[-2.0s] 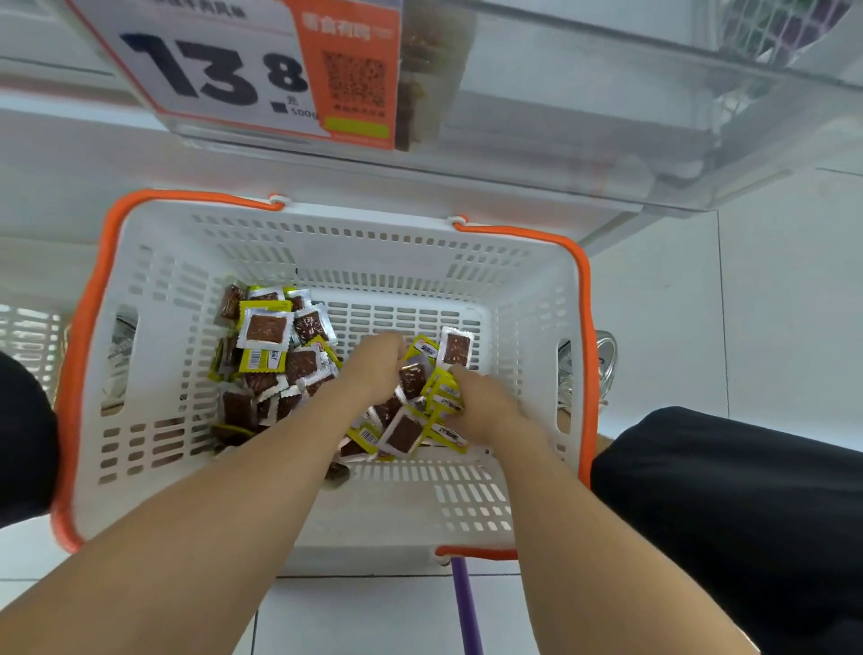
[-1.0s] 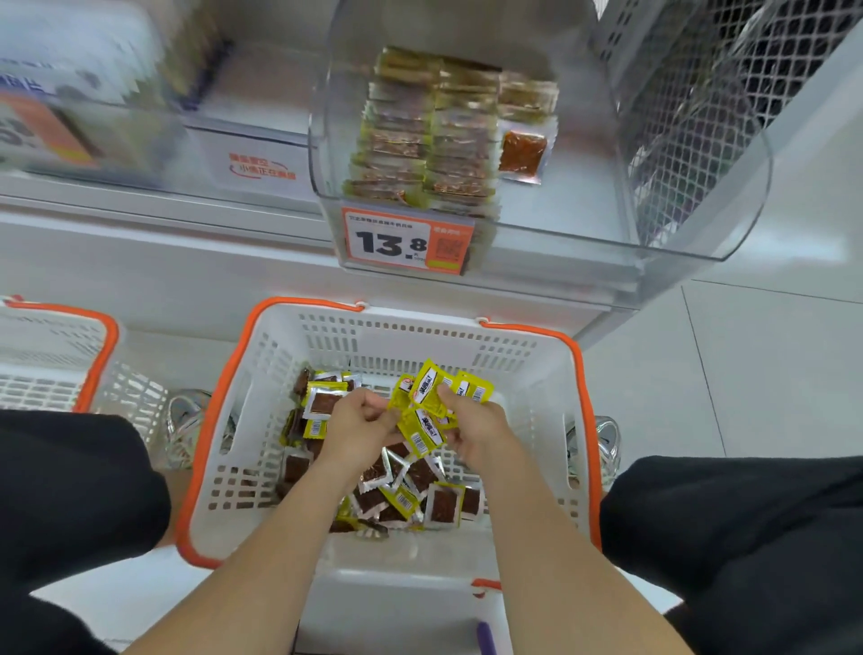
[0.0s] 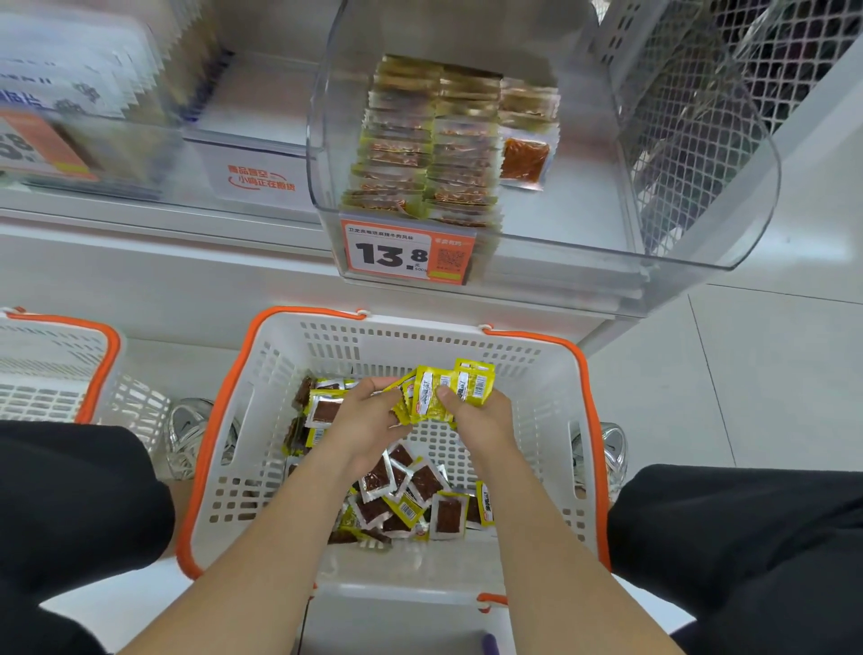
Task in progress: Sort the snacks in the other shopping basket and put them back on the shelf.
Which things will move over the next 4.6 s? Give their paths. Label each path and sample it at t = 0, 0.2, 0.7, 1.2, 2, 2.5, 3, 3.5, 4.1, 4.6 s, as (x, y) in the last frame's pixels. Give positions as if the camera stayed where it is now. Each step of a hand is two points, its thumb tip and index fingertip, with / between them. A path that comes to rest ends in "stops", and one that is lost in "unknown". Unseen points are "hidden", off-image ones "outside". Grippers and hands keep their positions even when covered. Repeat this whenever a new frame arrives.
bunch of yellow snack packets: (442, 392) (440, 384) (435, 379) (424, 370) (420, 378) (406, 383) (432, 339) (526, 142) (525, 165) (517, 164)
left hand: (400, 395)/(403, 388) (402, 388)/(419, 391) (407, 390)/(416, 373) (376, 368)/(389, 351) (408, 365)/(415, 353) (406, 380)/(411, 366) (391, 334)/(430, 354) (509, 31)/(531, 141) (503, 196)/(489, 164) (503, 197)/(489, 169)
right hand: (443, 388)/(445, 386) (442, 382)/(443, 375) (431, 378)/(433, 373) (437, 370)/(435, 369) (422, 372)/(417, 371) (419, 381)/(426, 333) (408, 383)/(425, 318) (521, 187)/(523, 101) (526, 183)/(566, 125) (526, 174)/(533, 112)

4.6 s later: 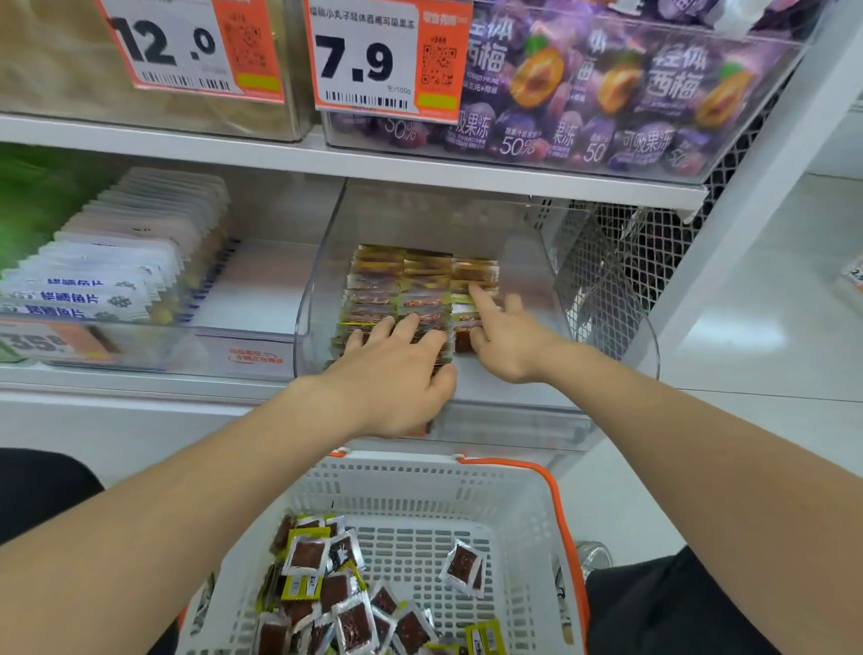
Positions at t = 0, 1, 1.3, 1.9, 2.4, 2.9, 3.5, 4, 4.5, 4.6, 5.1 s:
bunch of yellow snack packets: (468, 321) (474, 326) (475, 325) (477, 339) stops
bunch of yellow snack packets: hidden hidden hidden hidden hidden hidden (375, 628) (381, 609) (390, 569) (372, 595) (363, 652)
left hand: (451, 364)/(441, 335) (432, 370)/(429, 368) (436, 368)/(428, 377) (429, 373)/(420, 380) (304, 620)/(291, 616) outside/(293, 606) outside/(297, 627) (301, 600)/(340, 553) (289, 620)/(314, 590) (278, 617)/(306, 601) (296, 628)/(310, 592)
right hand: (475, 331)/(476, 282) (483, 321)/(511, 325) (474, 329)/(505, 326) (496, 322)/(491, 314) (443, 613)/(452, 624) (348, 631)/(357, 576) (368, 652)/(369, 628) (377, 626)/(381, 600) (378, 581)/(386, 561) (363, 618)/(358, 594) outside

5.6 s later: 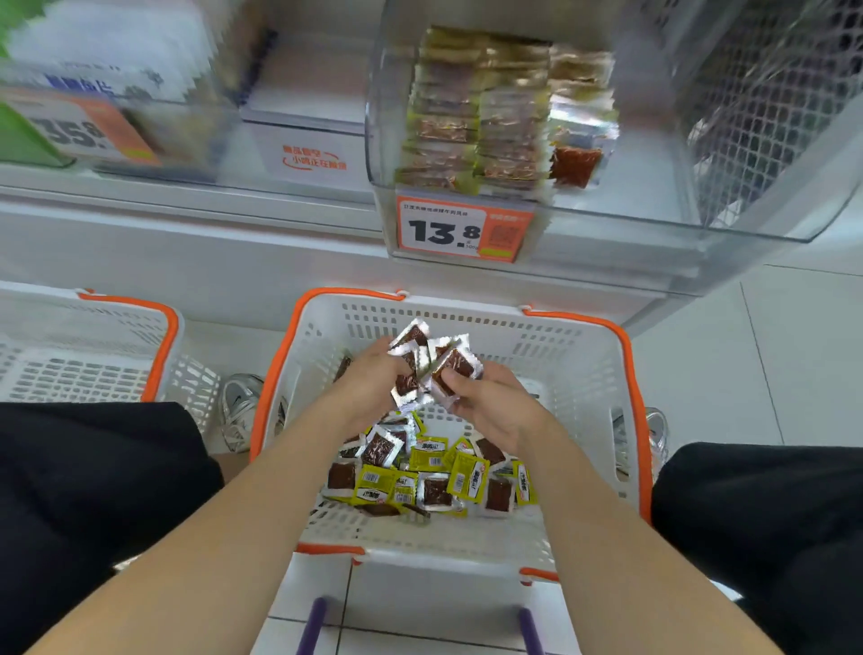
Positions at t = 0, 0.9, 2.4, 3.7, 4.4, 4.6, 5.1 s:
bunch of yellow snack packets: (431, 367) (472, 345) (469, 328) (488, 326) (467, 371) (461, 389) (475, 333)
left hand: (410, 374)/(413, 353) (487, 300)/(502, 317) (457, 333)/(469, 300) (466, 345)/(494, 320) (458, 361)/(480, 322) (483, 357)/(492, 356) (463, 307)/(479, 283)
right hand: (440, 379)/(438, 377) (472, 378)/(473, 310) (512, 305)/(504, 279) (537, 300)/(526, 287) (537, 372)/(498, 353) (533, 402)/(454, 337) (505, 344)/(497, 282)

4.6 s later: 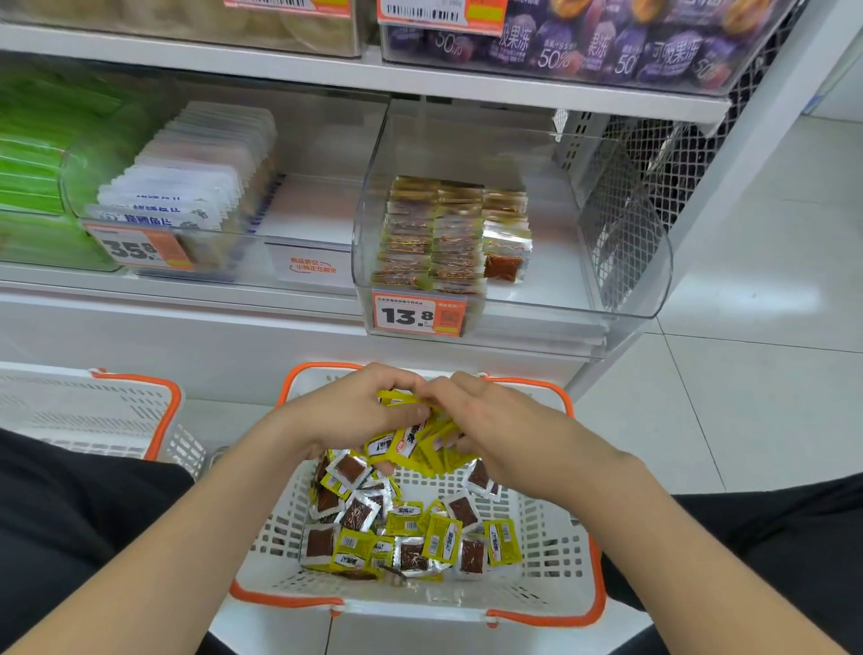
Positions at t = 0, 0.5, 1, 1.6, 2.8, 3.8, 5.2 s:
bunch of yellow snack packets: (421, 432) (430, 388) (434, 372) (444, 362) (457, 364) (454, 353) (509, 281)
left hand: (437, 406)/(444, 405) (420, 369)/(433, 352) (409, 361)/(418, 342) (411, 365)/(425, 343) (437, 402)/(439, 362) (435, 323)/(476, 318) (474, 277)/(469, 263)
right hand: (478, 442)/(414, 391) (452, 396)/(445, 350) (457, 367)/(444, 371) (476, 357)/(461, 362) (486, 336)/(470, 335) (451, 350)/(474, 298) (521, 305)/(533, 277)

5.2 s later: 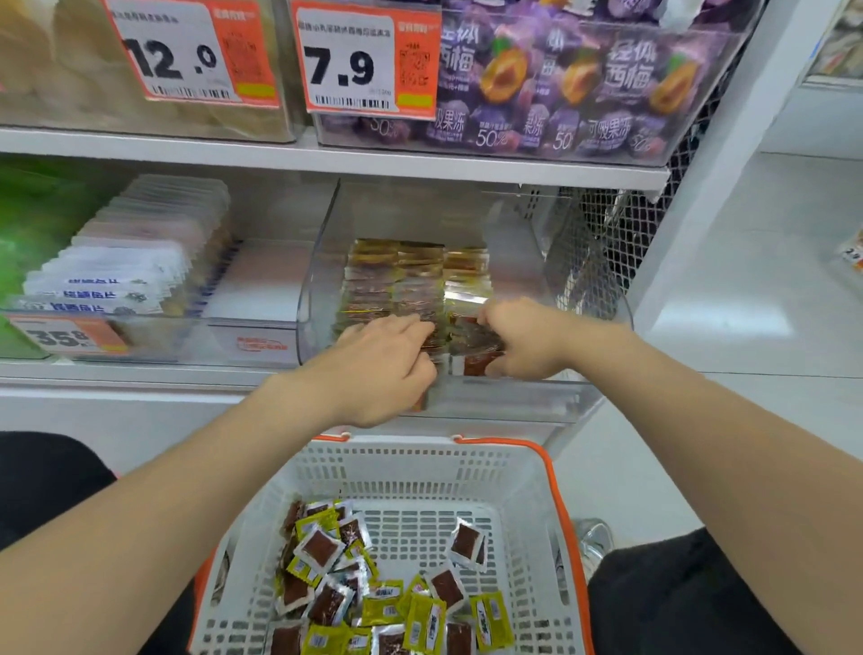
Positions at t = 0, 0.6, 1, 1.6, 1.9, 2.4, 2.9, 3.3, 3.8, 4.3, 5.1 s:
bunch of yellow snack packets: hidden hidden hidden hidden hidden hidden hidden (342, 571) (334, 585) (333, 587) (355, 541)
left hand: (429, 352)/(427, 331) (460, 355)/(446, 307) (454, 355)/(444, 304) (453, 355)/(464, 323) (453, 349)/(450, 334) (365, 555)/(367, 560) (315, 584)/(314, 531) (314, 603)/(333, 546) (316, 623)/(321, 583) (308, 557)/(302, 564) (337, 527)/(335, 528)
right hand: (485, 371)/(496, 340) (476, 340)/(501, 348) (453, 347)/(487, 320) (473, 362)/(490, 345) (485, 306)/(509, 319) (447, 572)/(469, 579) (418, 587)/(414, 557) (334, 611)/(349, 547) (337, 601)/(351, 563) (342, 616)/(354, 571) (362, 546)/(365, 537)

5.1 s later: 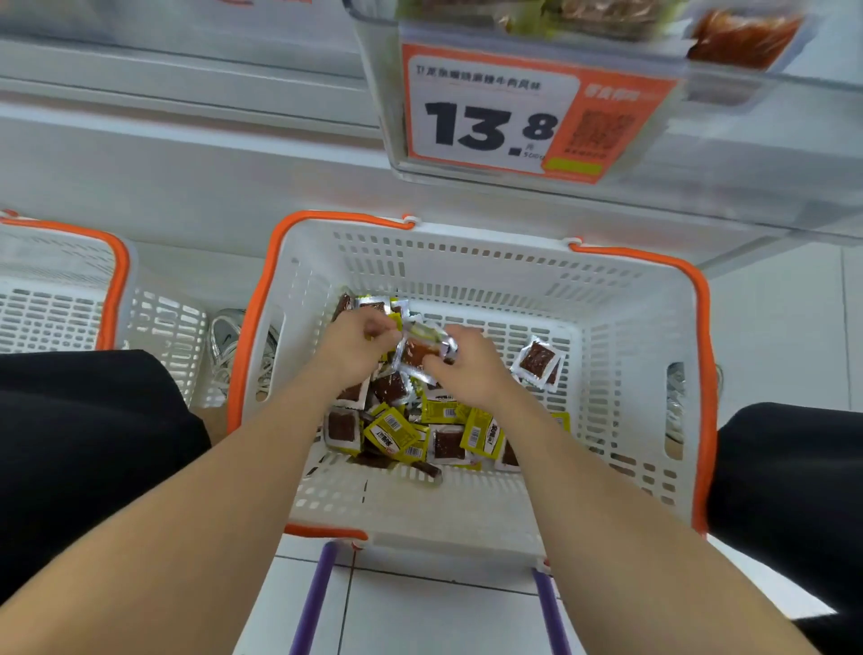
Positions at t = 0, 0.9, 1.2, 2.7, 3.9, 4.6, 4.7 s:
bunch of yellow snack packets: (419, 348) (459, 335) (417, 393) (495, 342) (613, 308) outside outside
left hand: (398, 331)/(396, 332) (445, 367)/(478, 327) (433, 403)/(464, 362) (490, 254)/(500, 306) (591, 294)/(632, 263) unknown
right hand: (428, 356)/(431, 345) (499, 318)/(489, 276) (488, 412)/(416, 321) (495, 388)/(494, 273) (569, 310)/(664, 250) outside outside

